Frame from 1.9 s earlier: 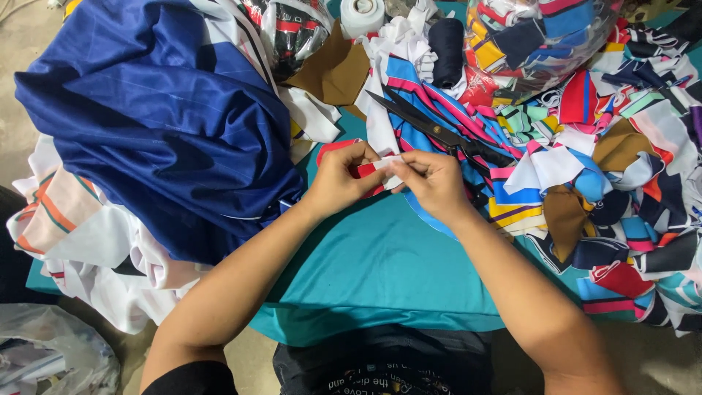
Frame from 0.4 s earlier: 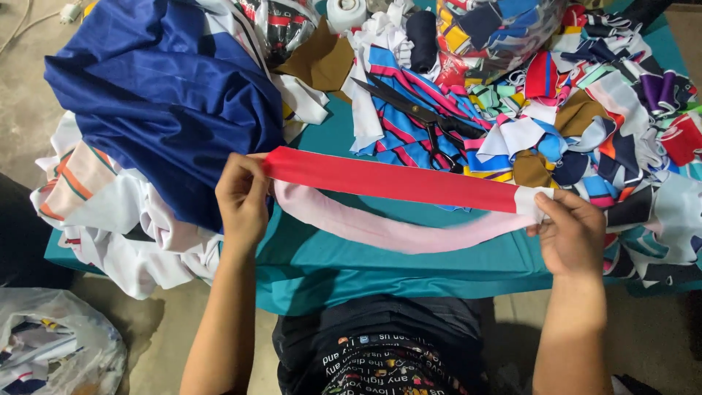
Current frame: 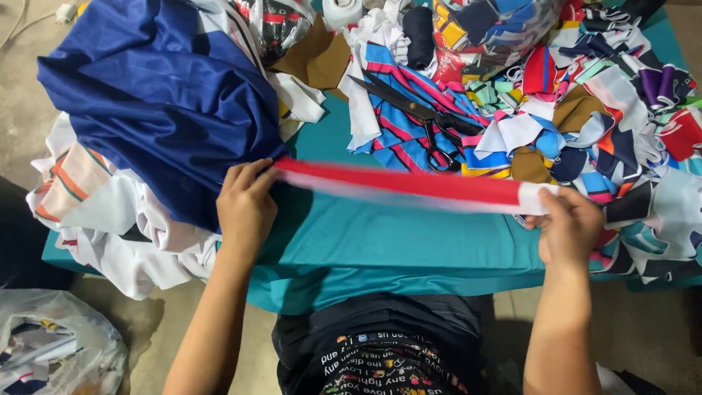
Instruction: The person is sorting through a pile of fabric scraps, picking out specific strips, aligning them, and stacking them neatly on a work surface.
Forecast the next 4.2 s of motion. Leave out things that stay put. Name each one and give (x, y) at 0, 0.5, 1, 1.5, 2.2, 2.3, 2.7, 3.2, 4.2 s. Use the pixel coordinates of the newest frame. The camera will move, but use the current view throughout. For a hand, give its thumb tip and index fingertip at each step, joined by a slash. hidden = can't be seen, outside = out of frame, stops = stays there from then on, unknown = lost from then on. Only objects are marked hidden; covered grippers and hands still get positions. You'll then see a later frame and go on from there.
red fabric strip with white end: (406, 187) (401, 192) (410, 199) (406, 198) (428, 205) (419, 206) (397, 203) (413, 202) (380, 203)
left hand: (255, 184)/(278, 170) (277, 203)/(281, 184) (308, 208)/(308, 199) (292, 189)/(281, 182) (306, 207)/(297, 194) (308, 207)/(308, 193) (280, 202)/(285, 206) (287, 207)/(289, 203) (294, 208)/(292, 192)
right hand: (542, 191)/(541, 193) (527, 194)/(530, 195) (528, 193)/(531, 193) (528, 192)/(531, 193) (563, 183)/(566, 185) (538, 176)/(539, 177) (518, 158)/(520, 155) (541, 180)/(539, 183) (315, 194)/(310, 187)

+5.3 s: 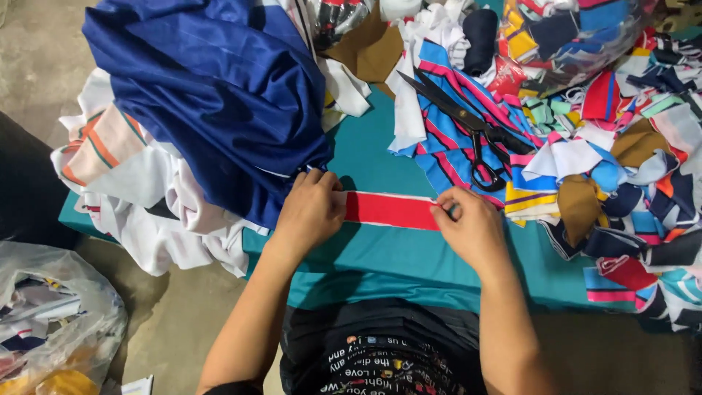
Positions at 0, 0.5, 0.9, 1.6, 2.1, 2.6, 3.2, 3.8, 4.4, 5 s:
red fabric strip with white end: (389, 210) (391, 210) (412, 212) (405, 215) (408, 220) (427, 219) (442, 217) (452, 220) (448, 218) (392, 219)
left hand: (338, 210)/(337, 188) (336, 209)/(335, 193) (357, 205)/(368, 195) (367, 209)/(370, 214) (367, 211)/(371, 212) (383, 221)/(390, 210) (379, 210)/(381, 195) (403, 237)/(397, 238) (392, 225)/(391, 223) (383, 217)/(383, 216)
right hand: (433, 211)/(437, 206) (438, 212)/(431, 199) (464, 215)/(462, 211) (445, 222)/(433, 215) (451, 229)/(442, 224) (472, 230)/(458, 226) (489, 215)/(491, 209) (500, 214)/(504, 209) (490, 204)/(496, 196) (393, 215)/(389, 209)

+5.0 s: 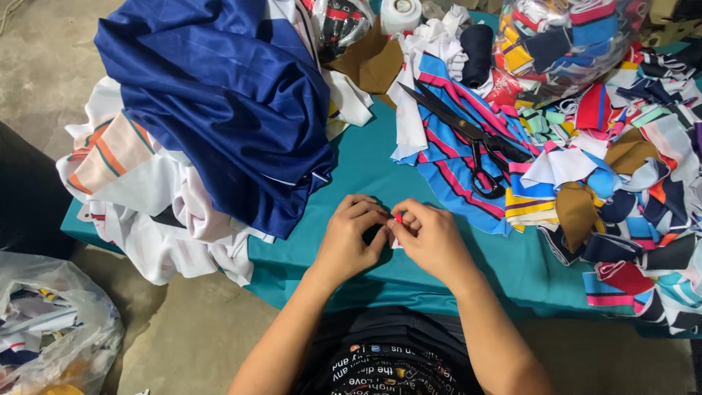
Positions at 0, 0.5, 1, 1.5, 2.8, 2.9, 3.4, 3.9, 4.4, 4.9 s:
red fabric strip with white end: (396, 228) (397, 232) (415, 234) (439, 222) (436, 166) (437, 165) (435, 159) (436, 172) stops
left hand: (387, 226)/(387, 225) (395, 229)/(392, 220) (395, 236)/(399, 221) (426, 226)/(430, 224) (422, 164)/(431, 156) (419, 163)/(427, 157) (425, 160)/(430, 156) (433, 174)/(438, 170) (441, 160)/(441, 155) (434, 161)/(432, 155)
right hand: (397, 224)/(394, 218) (407, 221)/(401, 212) (437, 230)/(441, 226) (457, 224)/(456, 213) (434, 170)/(434, 161) (433, 166)/(435, 158) (438, 163)/(439, 158) (435, 178)/(432, 165) (435, 173)/(433, 175) (433, 161)/(431, 164)

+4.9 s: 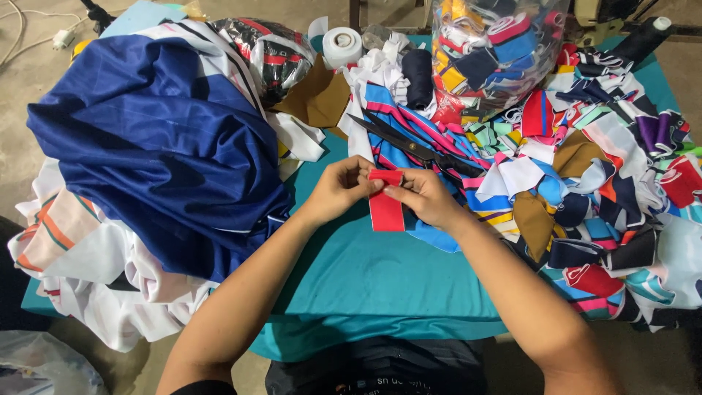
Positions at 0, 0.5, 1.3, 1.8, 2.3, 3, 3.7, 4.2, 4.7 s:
red fabric strip with white end: (386, 201) (386, 195) (381, 197) (380, 188) (383, 185) (380, 182) (383, 176) (383, 174) (414, 150)
left hand: (382, 187)/(380, 181) (379, 181)/(380, 176) (373, 182)/(372, 179) (374, 183)/(371, 171) (377, 184)/(377, 177) (369, 170)/(377, 169) (384, 189)/(382, 177) (380, 181)/(382, 169) (411, 153)/(413, 145)
right hand: (381, 187)/(380, 189) (388, 185)/(383, 168) (392, 184)/(375, 177) (388, 178)/(379, 169) (384, 188)/(383, 172) (386, 182)/(378, 172) (385, 184)/(385, 172) (388, 178)/(388, 171) (418, 155)/(416, 151)

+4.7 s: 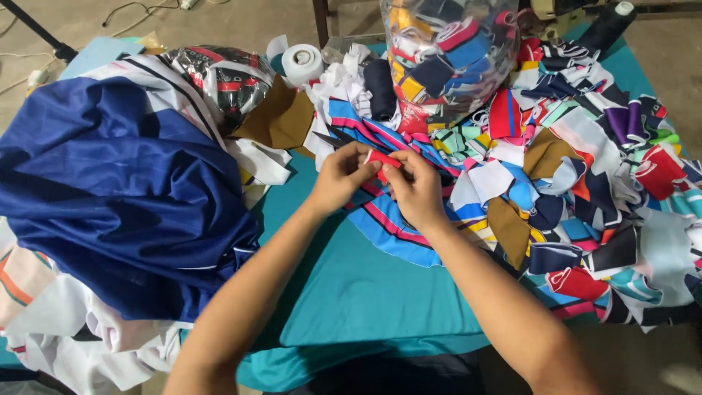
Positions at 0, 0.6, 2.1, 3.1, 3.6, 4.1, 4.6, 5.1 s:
clear plastic bag of colorful fabric rolls: (451, 55) (451, 55) hidden (463, 14) (459, 25) (476, 29) (471, 44) (484, 32)
left hand: (378, 165)/(379, 157) (373, 170)/(373, 163) (366, 167)/(374, 170) (449, 82)/(426, 48) (449, 95)/(385, 22) (452, 105)/(387, 17) (444, 119)/(389, 41) (448, 105)/(378, 18)

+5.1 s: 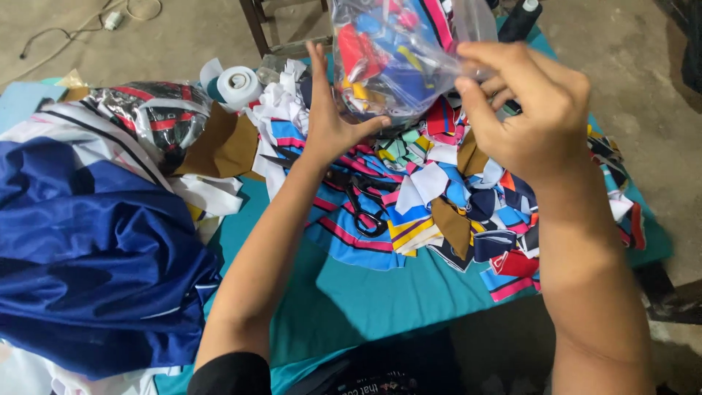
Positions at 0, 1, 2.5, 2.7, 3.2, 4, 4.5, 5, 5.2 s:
clear plastic bag of colorful fabric rolls: (404, 57) (397, 62) (384, 76) stops
white fabric strip with orange and navy band: hidden hidden (517, 138) (517, 138) (521, 154) (454, 196) (277, 236) (265, 283) (265, 286)
right hand: (469, 68)/(470, 50) (449, 33)/(444, 10) (523, 209)/(527, 204) (506, 213)/(509, 209) (512, 215)/(513, 219) (511, 216)/(511, 217) (451, 227)/(470, 200) (263, 317)/(250, 309) (275, 353)/(254, 341)

